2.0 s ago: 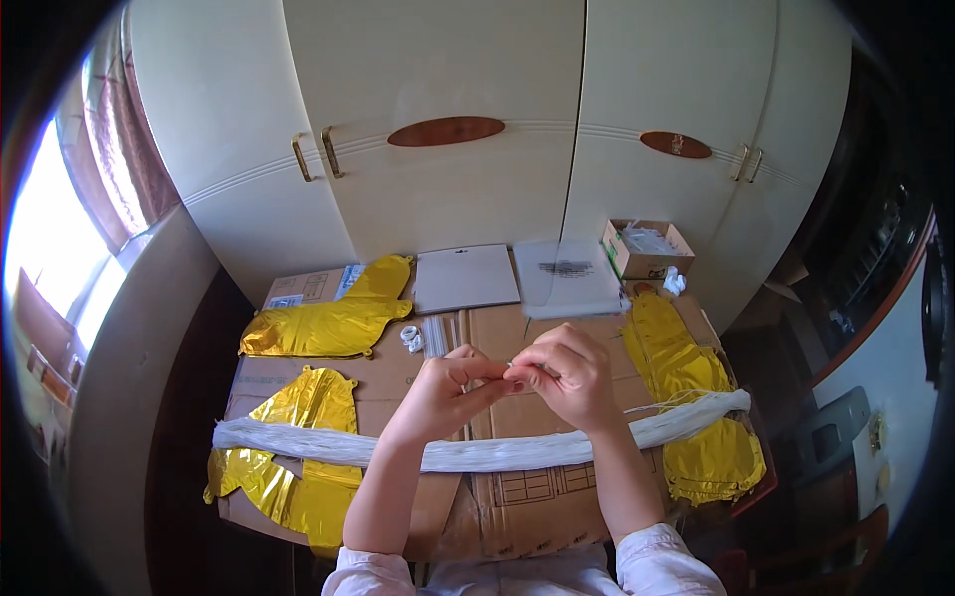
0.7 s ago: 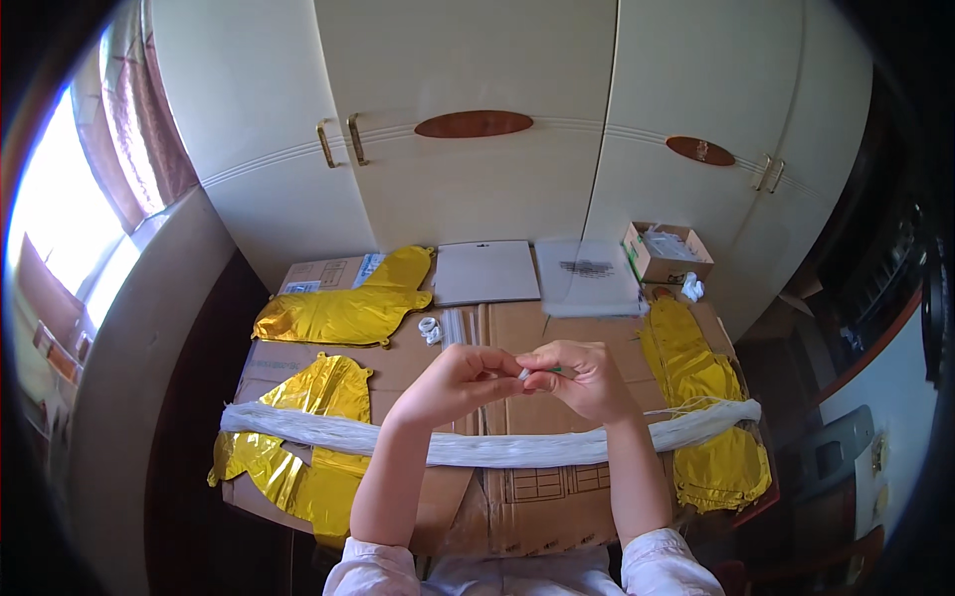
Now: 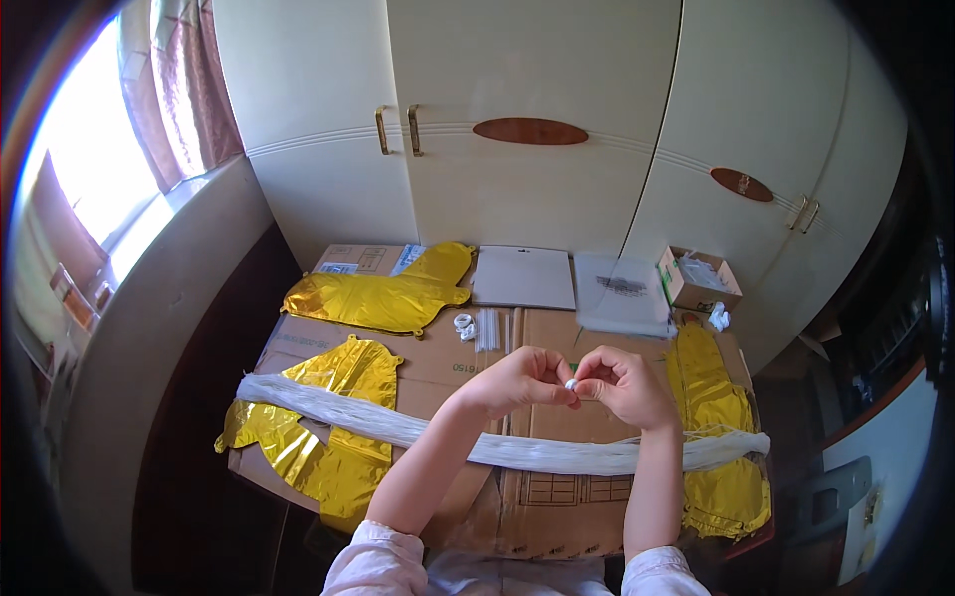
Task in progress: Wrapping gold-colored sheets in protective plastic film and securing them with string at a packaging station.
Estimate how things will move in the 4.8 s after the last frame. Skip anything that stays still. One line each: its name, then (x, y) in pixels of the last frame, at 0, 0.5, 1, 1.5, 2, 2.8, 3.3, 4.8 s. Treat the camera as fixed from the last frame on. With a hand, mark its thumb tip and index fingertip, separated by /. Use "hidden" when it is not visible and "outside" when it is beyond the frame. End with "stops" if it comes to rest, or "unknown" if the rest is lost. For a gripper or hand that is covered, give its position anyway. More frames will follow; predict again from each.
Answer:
white string coil: (571, 384) (557, 374) (544, 371) (443, 326) (455, 326) stops
left hand: (572, 395)/(569, 390) (555, 379)/(554, 377) (544, 376)/(537, 371) (446, 328)/(444, 327) (450, 334)/(452, 332) (470, 468)/(473, 438) (487, 483)/(478, 444) (492, 472)/(476, 434)
right hand: (575, 386)/(578, 378) (565, 371)/(571, 367) (551, 371)/(559, 363) (555, 361)/(562, 348) (552, 370)/(559, 360) (518, 445)/(519, 442) (499, 434)/(500, 432) (485, 428)/(489, 424)

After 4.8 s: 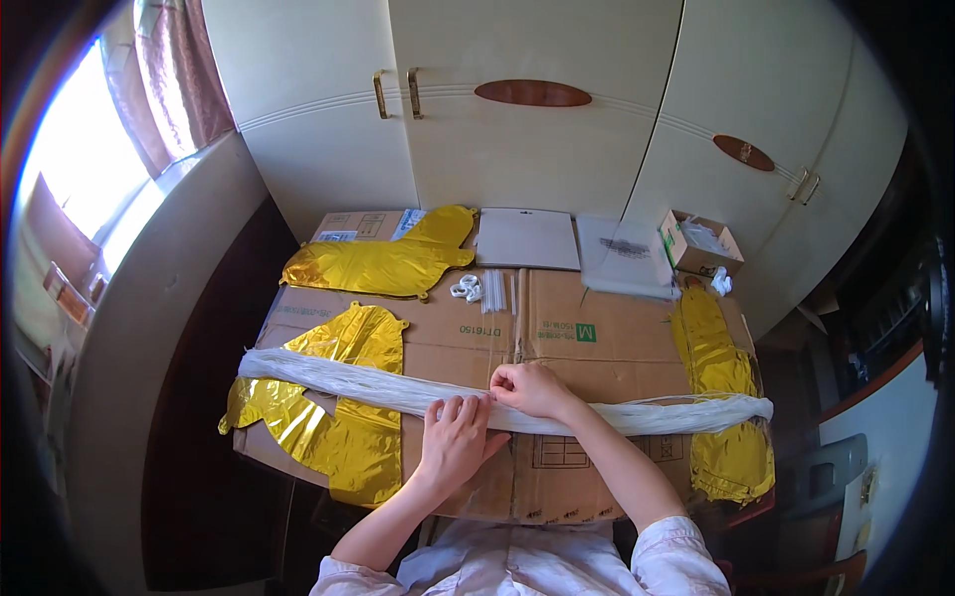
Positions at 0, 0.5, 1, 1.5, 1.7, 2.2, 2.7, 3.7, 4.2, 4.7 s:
white string coil: hidden hidden (490, 392) (546, 370) (598, 377) (549, 405) (510, 400) (516, 438) (519, 471) (520, 509)
left hand: (503, 436)/(486, 397) (500, 434)/(486, 405) (498, 436)/(486, 398) (502, 438)/(485, 400) (505, 436)/(491, 402) (557, 430)/(551, 428) (466, 385)/(476, 396) (490, 443)/(499, 444) (506, 478)/(517, 472) (499, 507)/(506, 504)
right hand: (494, 392)/(498, 387) (493, 398)/(497, 391) (492, 393)/(497, 387) (558, 377)/(557, 367) (602, 383)/(603, 382) (557, 435)/(532, 393) (588, 423)/(598, 418) (534, 462)/(533, 461) (533, 486)/(530, 486) (534, 506)/(536, 504)

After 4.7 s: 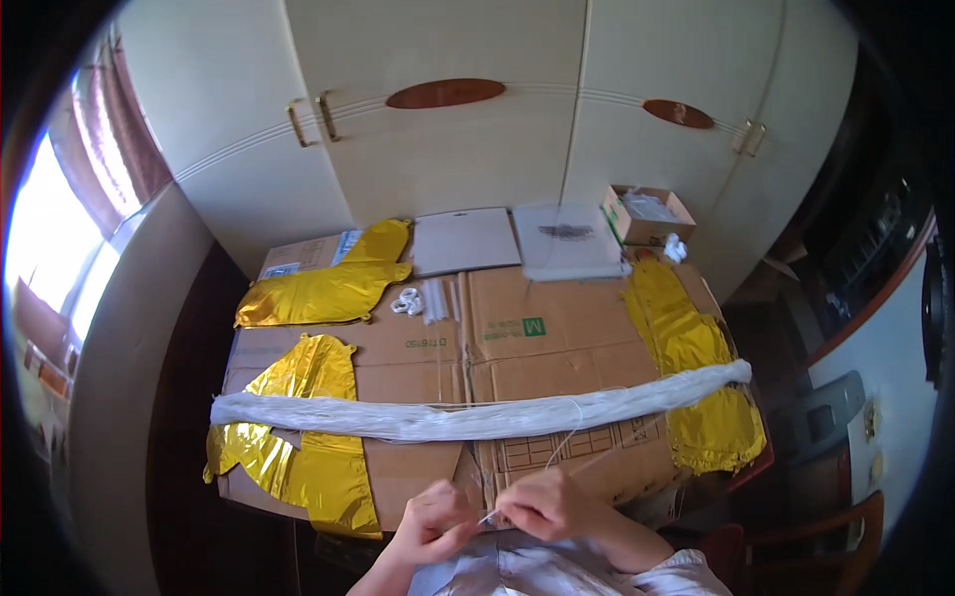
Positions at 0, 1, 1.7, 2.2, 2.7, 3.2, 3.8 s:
white string coil: (486, 517) (491, 514) (466, 516) (489, 519) (484, 486) (468, 490) (473, 465)
left hand: (464, 518)/(471, 514) (467, 513)/(474, 509) (468, 527)/(475, 516) (476, 522)/(484, 517) (476, 510)/(485, 499) (473, 506)/(480, 494) (472, 478)/(477, 464)
right hand: (501, 513)/(503, 510) (507, 502)/(506, 504) (497, 505)/(497, 501) (504, 502)/(502, 500) (497, 507)/(494, 505) (491, 499)/(486, 493) (483, 479)/(491, 476)

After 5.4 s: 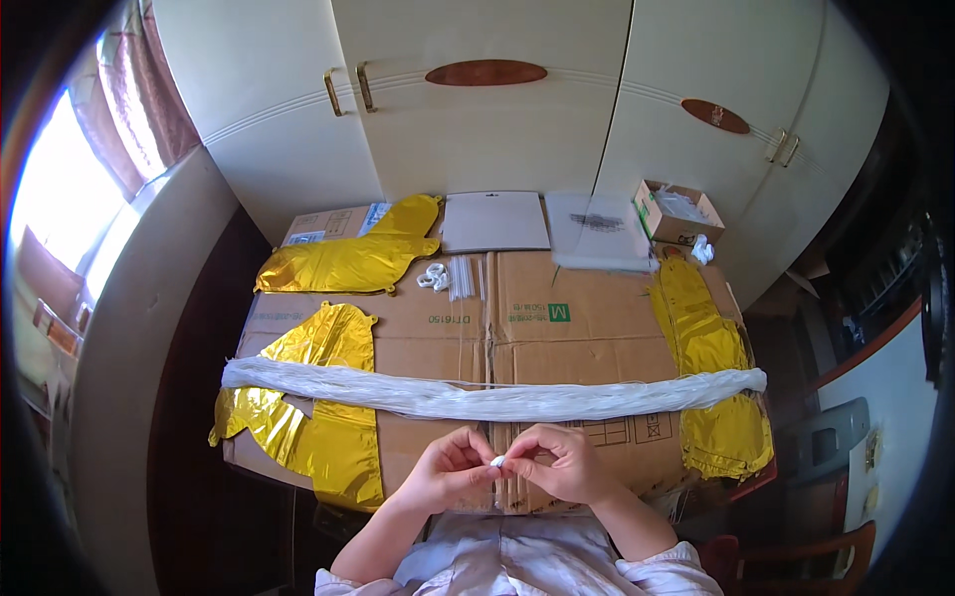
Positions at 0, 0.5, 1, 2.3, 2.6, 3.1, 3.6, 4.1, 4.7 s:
white string coil: (497, 462) (501, 450) (494, 440) (426, 292) stops
white string coil: hidden hidden hidden hidden hidden (467, 387) (470, 389) (509, 390) (518, 397)
left hand: (493, 469)/(496, 459) (490, 456)/(490, 446) (488, 446)/(486, 434) (419, 298)/(418, 290) (414, 339)/(412, 332) (460, 410)/(457, 392) (462, 399)/(461, 392) (463, 401)/(459, 390) (503, 416)/(501, 409)
right hand: (510, 462)/(508, 456) (510, 451)/(511, 442) (502, 445)/(497, 433) (501, 384)/(498, 379) (466, 381)/(468, 378) (474, 383)/(477, 380) (475, 383)/(477, 380) (519, 398)/(521, 381) (567, 427)/(564, 404)

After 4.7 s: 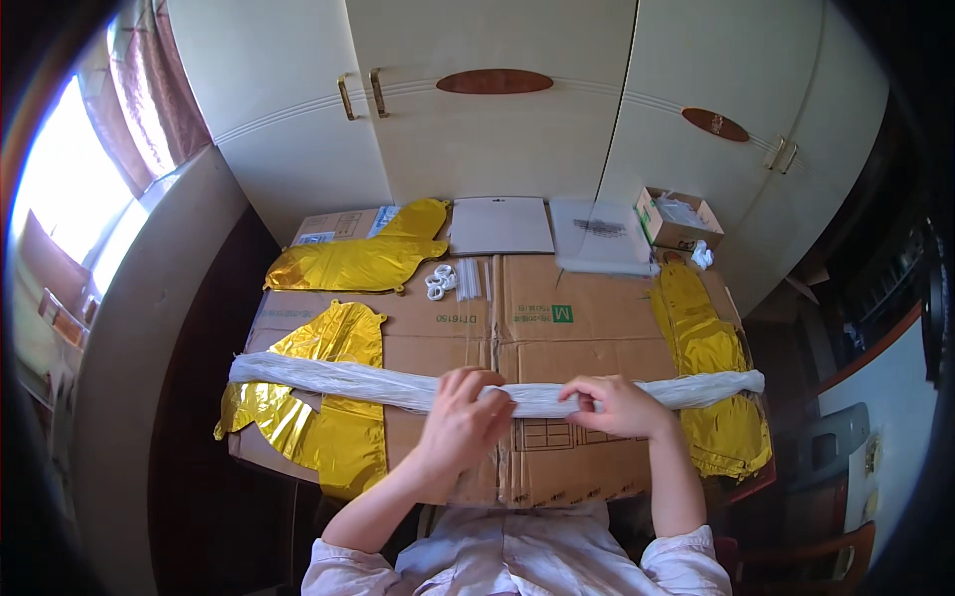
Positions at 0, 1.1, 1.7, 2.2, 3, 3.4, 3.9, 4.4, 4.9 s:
white string coil: (522, 392) (538, 415) (305, 455) (514, 449) (500, 436) (509, 440) (504, 484) (489, 425) (477, 467)
left hand: (508, 410)/(506, 402) (535, 437)/(535, 430) (161, 470)/(166, 466) (496, 471)/(504, 463) (493, 451)/(500, 445) (502, 452)/(507, 447) (493, 482)/(502, 477) (483, 450)/(484, 443) (453, 453)/(461, 445)
right hand: (569, 421)/(567, 399) (533, 426)/(535, 415) (556, 424)/(562, 405) (515, 485)/(490, 459) (515, 459)/(511, 455) (519, 471)/(516, 464) (521, 463)/(517, 454) (515, 462)/(519, 461) (508, 489)/(509, 483)

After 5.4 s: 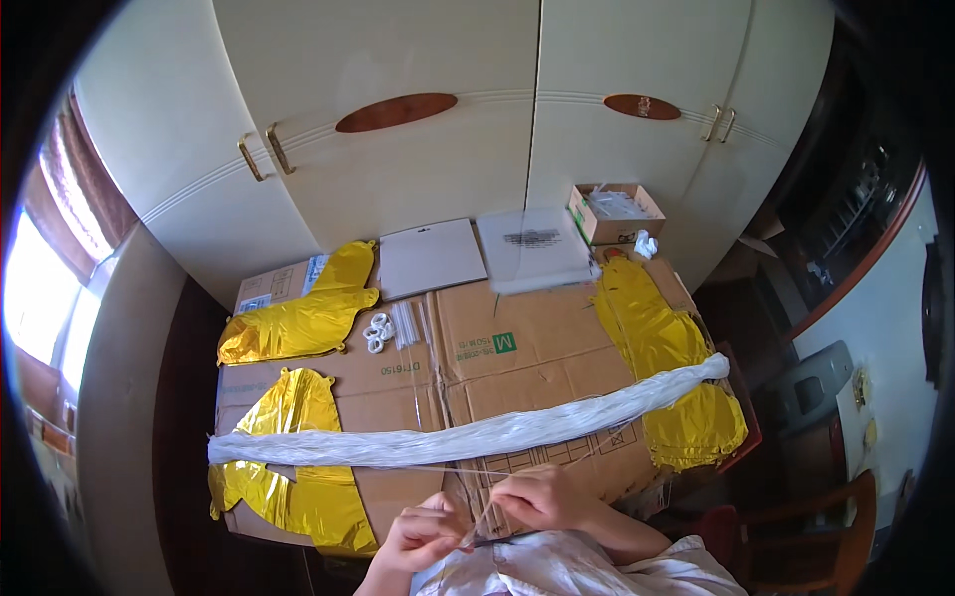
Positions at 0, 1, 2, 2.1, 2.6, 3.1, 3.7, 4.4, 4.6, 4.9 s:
white string coil: (469, 539) (454, 535) (468, 518) (455, 495) (470, 503) (447, 481) (464, 496) (445, 423) (388, 346) (386, 335)
left hand: (457, 537)/(466, 533) (447, 534)/(455, 527) (462, 530)/(469, 518) (458, 517)/(463, 499) (464, 509)/(470, 504) (460, 490)/(466, 481) (465, 501)/(459, 489) (434, 425)/(436, 420) (386, 357)/(383, 356) (387, 342)/(383, 344)
right hand: (498, 509)/(497, 506) (476, 519)/(476, 514) (472, 505)/(473, 500) (466, 509)/(468, 504) (471, 488)/(475, 485) (473, 499)/(453, 491) (470, 492)/(466, 482) (557, 421)/(553, 401) (775, 351)/(770, 338) (774, 396)/(773, 382)

